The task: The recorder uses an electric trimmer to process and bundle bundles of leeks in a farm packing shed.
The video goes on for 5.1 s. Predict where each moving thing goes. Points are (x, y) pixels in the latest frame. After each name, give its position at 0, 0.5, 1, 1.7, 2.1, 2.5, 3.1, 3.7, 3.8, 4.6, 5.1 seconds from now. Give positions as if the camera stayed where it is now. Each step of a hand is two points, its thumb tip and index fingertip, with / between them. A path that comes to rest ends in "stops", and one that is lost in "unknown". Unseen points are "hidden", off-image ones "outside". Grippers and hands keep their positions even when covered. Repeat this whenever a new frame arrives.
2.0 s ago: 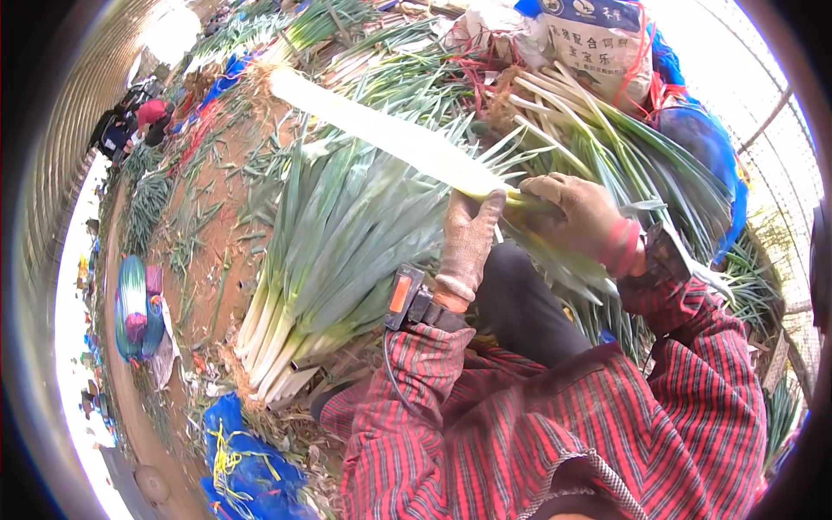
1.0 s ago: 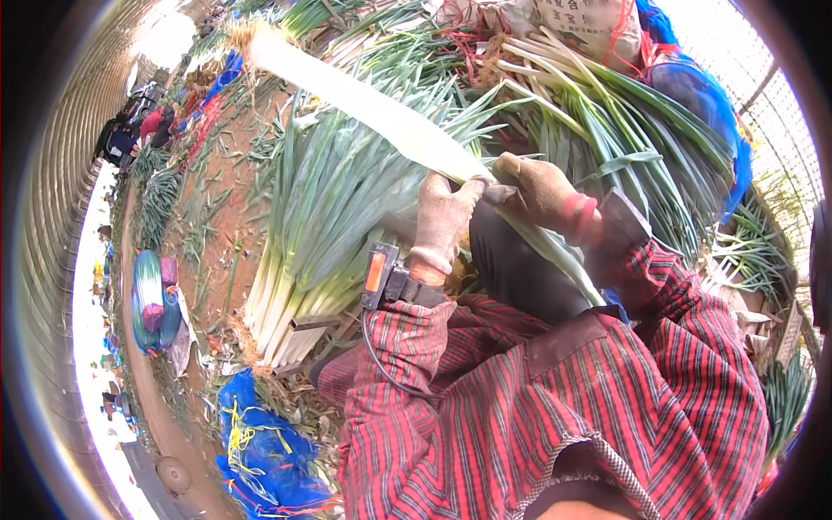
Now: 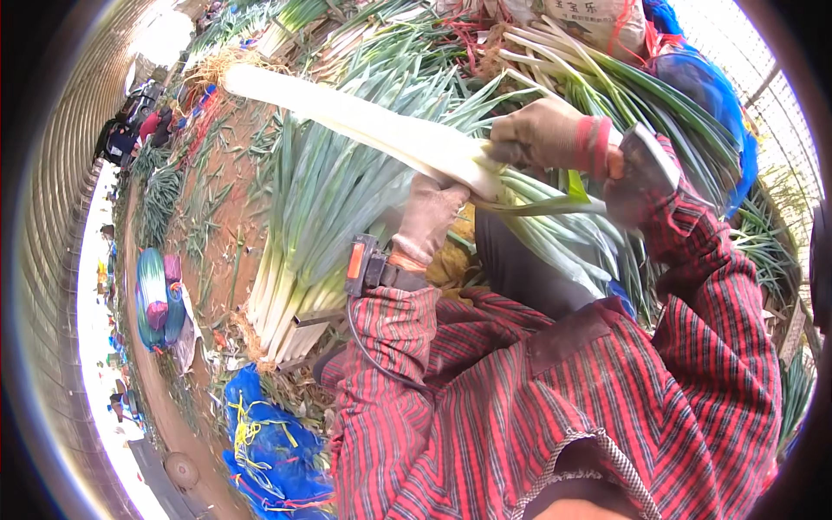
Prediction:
large leek with thick white stalk: (449, 153) (440, 186) (444, 169) (443, 153) (444, 123) (446, 99) (361, 155) (315, 377) (327, 388) (356, 335) (400, 296)
outer leek sheath with leaves: hidden hidden hidden hidden hidden (403, 160) (309, 208) (176, 468) (187, 484) hidden hidden
left hand: (472, 187)/(472, 168) (457, 207)/(457, 189) (464, 198)/(458, 178) (458, 182)/(454, 161) (442, 150)/(432, 123) (391, 146)/(371, 113) (235, 172)/(218, 144) (147, 467)/(134, 451) (166, 491)/(154, 476) (234, 355)/(243, 344) (257, 313)/(261, 299)
right hand: (498, 152)/(508, 148) (557, 199)/(549, 188) (574, 116)/(569, 106) (492, 195)/(483, 162) (509, 163)/(491, 138) (521, 147)/(500, 110) (441, 223)/(419, 193) (392, 398)/(375, 377) (395, 407)/(374, 387) (441, 327)/(426, 308) (484, 299)/(476, 280)

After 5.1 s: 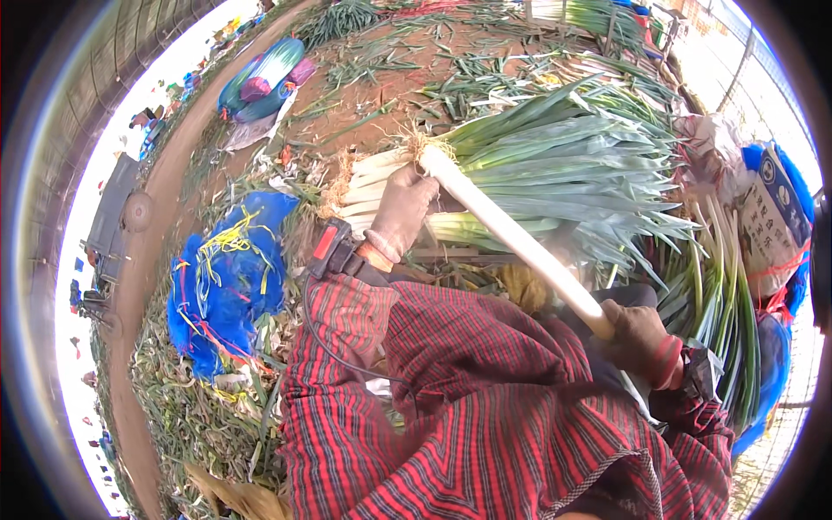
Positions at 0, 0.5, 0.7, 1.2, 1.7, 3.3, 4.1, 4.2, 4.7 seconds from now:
large leek with thick white stalk: (566, 283) (565, 291) (566, 298) (577, 302) (599, 300) (643, 321) (633, 77) (538, 40) (431, 174)
left hand: (437, 175)/(447, 170) (462, 186)/(465, 181) (462, 187)/(465, 181) (474, 171)/(486, 161) (524, 156)/(525, 179) (528, 255)/(533, 246) (469, 176)/(461, 162) (469, 178)/(462, 169) (470, 189)/(465, 175)
right hand: (597, 338)/(604, 322) (584, 352)/(591, 328) (586, 358)/(588, 336) (591, 368)/(575, 347) (607, 358)/(598, 339) (665, 355)/(674, 337) (693, 127)/(687, 98) (579, 46)/(563, 19) (441, 170)/(439, 164)

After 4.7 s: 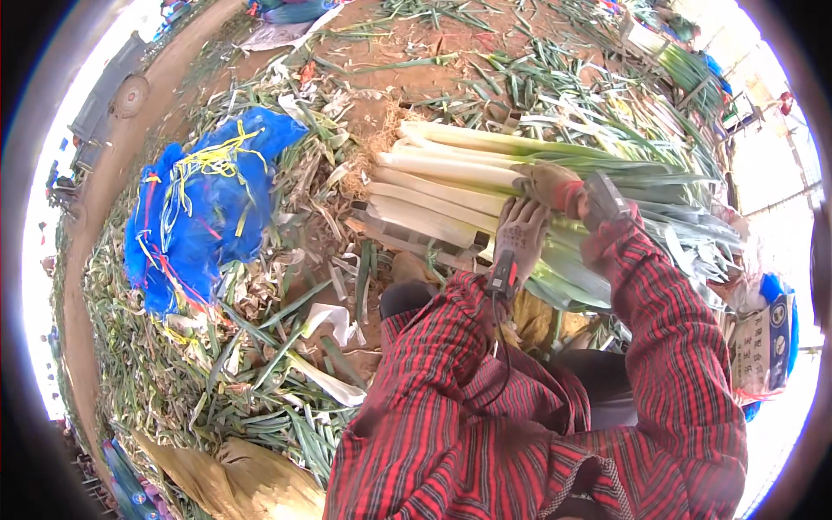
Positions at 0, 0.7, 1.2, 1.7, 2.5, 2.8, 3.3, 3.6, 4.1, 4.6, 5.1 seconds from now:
large leek with thick white stalk: (501, 178) (520, 196) (494, 188) (490, 192) hidden hidden hidden hidden hidden hidden hidden
long leek with pale green neck: hidden hidden hidden hidden hidden hidden hidden (693, 379) (758, 339) (682, 146) (516, 173)
left hand: (545, 224)/(546, 206) (461, 179)/(459, 171) (531, 191)/(531, 183) (536, 200)/(536, 190) (520, 196)/(520, 189) (497, 181)/(495, 176) (477, 175)/(471, 162) (482, 174)/(474, 164) (488, 185)/(489, 174) (531, 200)/(532, 193) (544, 200)/(542, 192)
right hand: (517, 182)/(513, 170) (550, 236)/(550, 190) (551, 222)/(551, 190) (547, 228)/(547, 197) (596, 249)/(610, 205) (659, 299)/(679, 276) (680, 393)/(684, 394) (681, 387)/(689, 389) (749, 362)/(752, 348) (721, 188)/(702, 168) (558, 179)/(543, 168)

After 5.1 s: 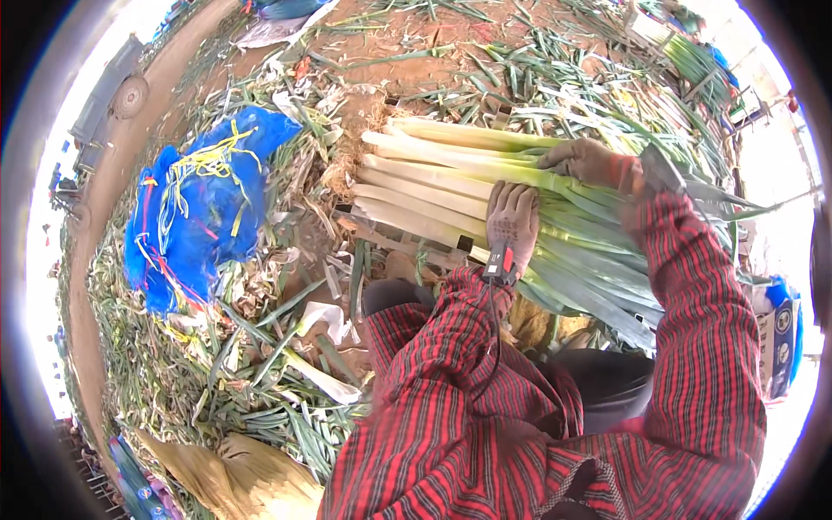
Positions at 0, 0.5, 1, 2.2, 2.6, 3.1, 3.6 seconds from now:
left hand: (536, 200)/(534, 191) (535, 202)/(534, 193) (459, 159)/(452, 154) (397, 160)/(397, 154) (496, 150)/(493, 147) (483, 142)/(470, 137) (469, 137)/(455, 129)
right hand: (552, 176)/(536, 165) (558, 191)/(536, 169) (544, 194)/(530, 170) (537, 199)/(531, 178) (532, 194)/(537, 191) (709, 380)/(709, 375) (685, 405)/(692, 403)

